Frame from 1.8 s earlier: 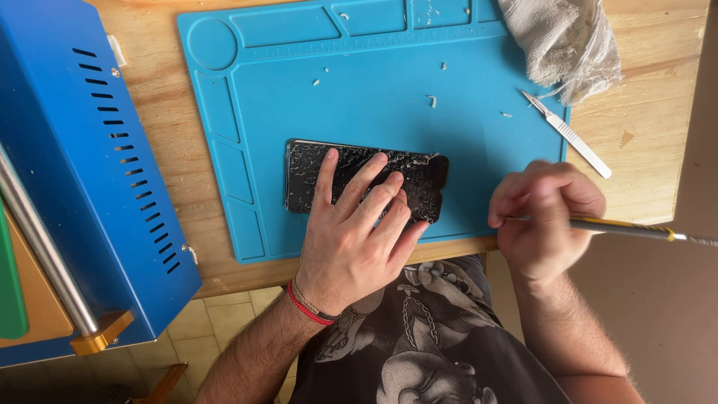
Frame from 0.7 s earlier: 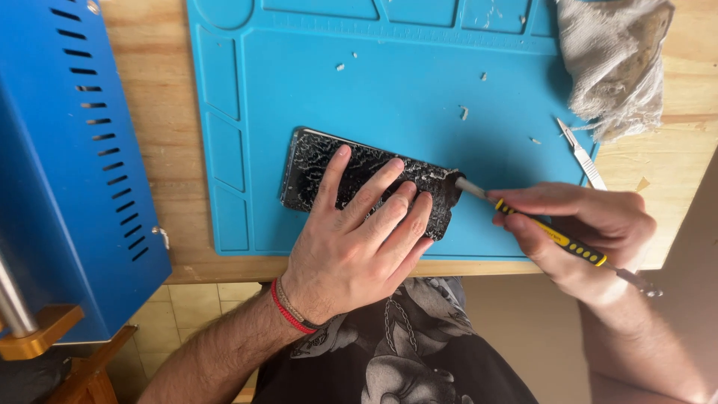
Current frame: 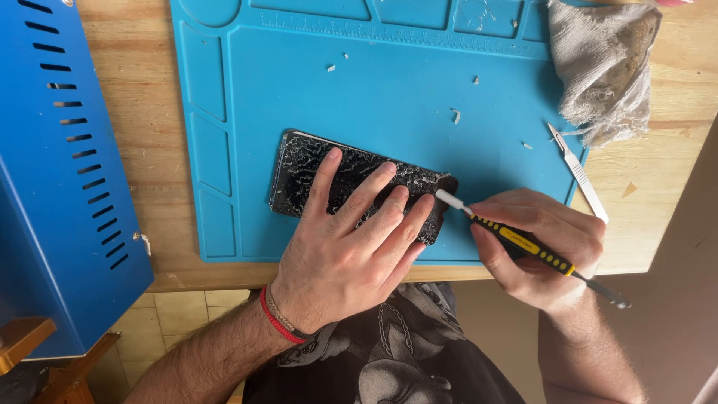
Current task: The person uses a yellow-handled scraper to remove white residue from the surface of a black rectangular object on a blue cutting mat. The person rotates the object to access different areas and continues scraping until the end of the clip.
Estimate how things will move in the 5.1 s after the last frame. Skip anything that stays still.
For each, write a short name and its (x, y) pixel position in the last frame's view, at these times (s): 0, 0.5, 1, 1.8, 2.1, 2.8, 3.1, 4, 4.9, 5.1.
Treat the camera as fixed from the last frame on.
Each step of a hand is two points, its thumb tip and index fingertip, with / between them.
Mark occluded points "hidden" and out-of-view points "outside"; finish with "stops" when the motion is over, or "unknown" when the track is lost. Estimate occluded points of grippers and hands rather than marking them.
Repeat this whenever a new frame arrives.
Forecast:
yellow and black handled scraper: (524, 245) (518, 239) (521, 247) (519, 235) (518, 229) (569, 226) (546, 227) (541, 218) (537, 224) (527, 215)
right hand: (475, 220)/(478, 210) (466, 214)/(476, 207) (470, 222)/(481, 217) (466, 205)/(476, 204) (470, 197)/(484, 198) (518, 195)/(518, 196) (509, 198)/(502, 198) (502, 193)/(502, 203) (498, 197)/(502, 208) (485, 191)/(490, 197)

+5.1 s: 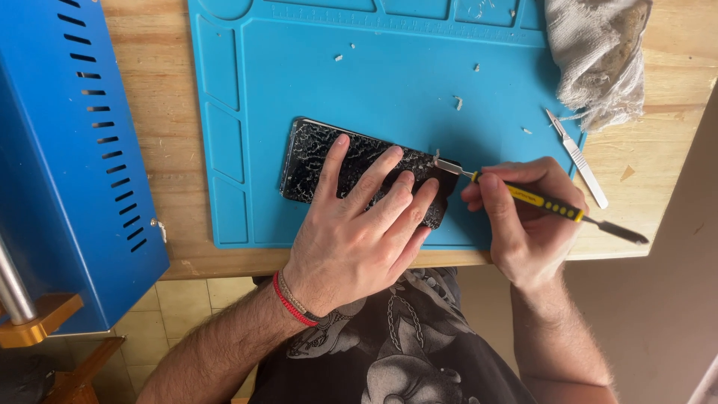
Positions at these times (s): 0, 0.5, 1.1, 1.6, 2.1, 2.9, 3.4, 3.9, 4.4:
yellow and black handled scraper: (528, 196) (522, 191) (525, 198) (522, 193) (514, 194) (510, 198) (511, 189) stops
right hand: (488, 175)/(492, 181) (479, 171)/(484, 173) (484, 174)/(490, 182) (480, 175)/(486, 177) (471, 177)/(475, 178) (469, 174)/(471, 175) (470, 170)/(474, 171) (474, 168)/(481, 173) (475, 168)/(480, 171)

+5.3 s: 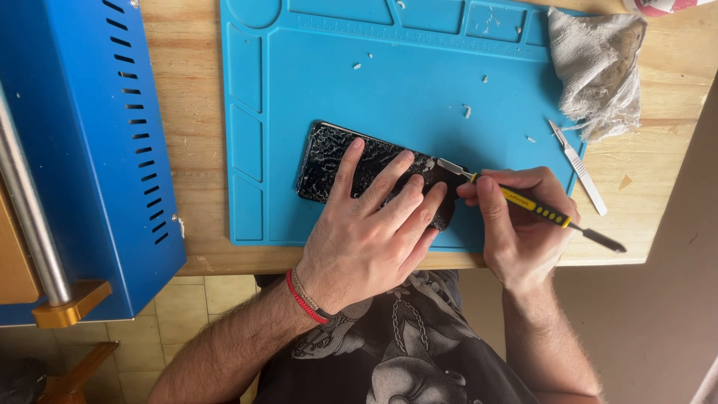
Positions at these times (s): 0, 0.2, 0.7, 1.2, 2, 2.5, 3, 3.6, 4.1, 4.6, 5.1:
black phone screen with white residue: (381, 175) (383, 175) (382, 176) (383, 176) (379, 182) (379, 186) (385, 185) (382, 185) (378, 190) stops
yellow and black handled scraper: (521, 200) (522, 200) (533, 198) (510, 200) (486, 236) (476, 237) (475, 233) (527, 219) (489, 193) (602, 165) (536, 128)
left hand: (438, 225)/(442, 188) (437, 226)/(443, 188) (436, 227)/(442, 188) (437, 227)/(442, 188) (432, 239)/(435, 203) (420, 216)/(410, 227) (407, 196)/(389, 225) (384, 216)/(412, 152) (396, 227)/(404, 142) (390, 224)/(386, 157) (384, 217)/(398, 177)
right hand: (484, 179)/(490, 183) (486, 179)/(489, 181) (495, 177)/(497, 181) (473, 178)/(477, 179) (463, 211)/(471, 194) (456, 213)/(462, 196) (456, 214)/(464, 199) (469, 239)/(512, 227) (434, 232)/(480, 200) (610, 148)/(564, 98) (474, 128)/(480, 134)

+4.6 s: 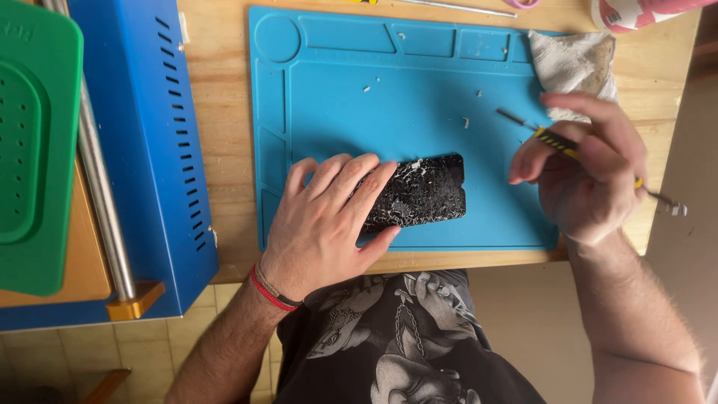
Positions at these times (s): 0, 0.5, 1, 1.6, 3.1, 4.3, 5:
black phone screen with white residue: (384, 193) (382, 194) (396, 182) (393, 168) (401, 170) stops
yellow and black handled scraper: (586, 157) (524, 129) (514, 89) (477, 95) (459, 108) (473, 96) (462, 106)
left hand: (398, 223)/(391, 162) (393, 217)/(403, 180) (407, 206)/(401, 168) (416, 200)/(399, 161) (422, 202)/(403, 162) stops
right hand: (590, 141)/(546, 101) (468, 132)/(474, 138) (461, 102)/(468, 98) (415, 110)/(452, 104) (402, 120)/(443, 112) (413, 114)/(451, 103) (404, 130)/(437, 118)

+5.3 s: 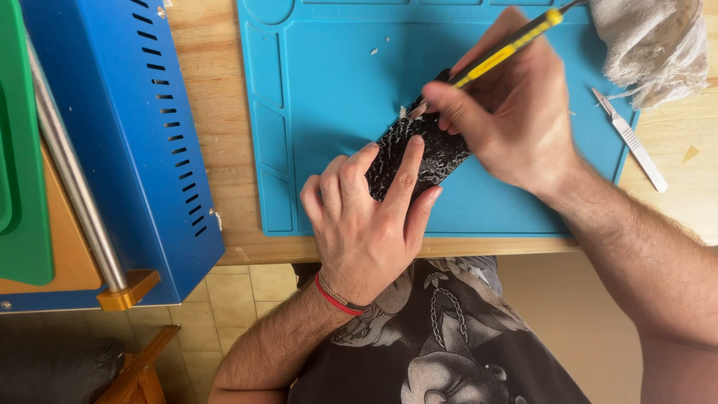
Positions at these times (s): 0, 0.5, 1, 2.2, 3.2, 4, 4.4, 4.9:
yellow and black handled scraper: (497, 56) (499, 57) (497, 57) (488, 61) (494, 66) (518, 33) (483, 63) (558, 34)
right hand: (424, 87)/(466, 70) (424, 87)/(465, 70) (425, 86)/(468, 68) (423, 95)/(461, 77) (426, 98)/(465, 83) (442, 60)/(485, 49) (422, 103)/(458, 82) (485, 52)/(481, 47)

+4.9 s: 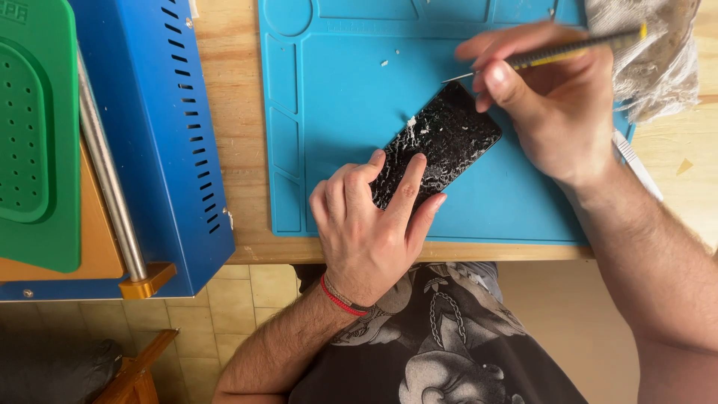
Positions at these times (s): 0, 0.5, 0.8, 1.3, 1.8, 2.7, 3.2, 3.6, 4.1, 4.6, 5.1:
yellow and black handled scraper: (555, 54) (501, 112) (490, 107) (483, 107) (485, 101) (486, 100) (507, 84) (590, 100) (510, 87) (490, 84) (481, 81)
right hand: (489, 68)/(485, 64) (461, 76)/(497, 104) (445, 98)/(487, 101) (421, 123)/(483, 100) (430, 112)/(483, 95) (428, 106)/(484, 93) (478, 60)/(503, 71) (526, 56)/(521, 58) (435, 95)/(456, 99) (423, 103)/(441, 113) (421, 97)/(436, 114)

